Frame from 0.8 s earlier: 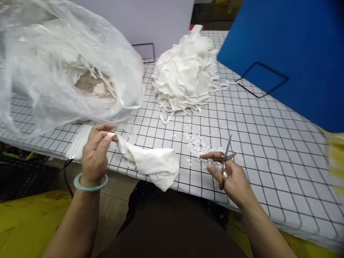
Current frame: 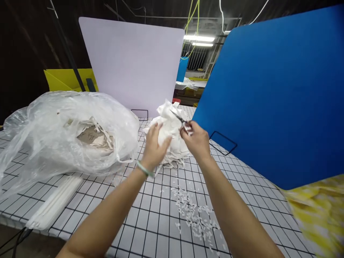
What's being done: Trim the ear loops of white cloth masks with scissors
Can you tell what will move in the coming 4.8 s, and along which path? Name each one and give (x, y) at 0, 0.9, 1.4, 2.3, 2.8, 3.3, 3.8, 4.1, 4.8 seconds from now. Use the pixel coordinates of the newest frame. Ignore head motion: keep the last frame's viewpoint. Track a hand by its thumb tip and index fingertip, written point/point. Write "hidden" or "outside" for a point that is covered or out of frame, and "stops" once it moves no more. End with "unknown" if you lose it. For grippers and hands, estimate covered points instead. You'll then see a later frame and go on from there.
metal scissors: (184, 123) (163, 221) (163, 221) (163, 221) (163, 221) (163, 221) (163, 221) (163, 221) (178, 215)
bundle of white cloth masks: hidden hidden (86, 127) (25, 133) (104, 193) (108, 205) (101, 217) stops
white cloth mask: hidden hidden hidden hidden hidden (125, 162) (120, 163) (154, 173) (131, 214)
left hand: (173, 139)/(167, 125) (124, 186)/(130, 176) (86, 124)/(72, 117) (48, 133)/(48, 123) (100, 193)/(83, 192) (125, 181)/(126, 179) (114, 174)/(114, 157) (119, 196)/(131, 198) (147, 186)/(148, 184)
right hand: (178, 133)/(179, 132) (135, 190)/(127, 192) (85, 119)/(88, 116) (63, 143)/(54, 128) (132, 175)/(135, 175) (133, 158)/(130, 159) (121, 146)/(128, 151) unknown

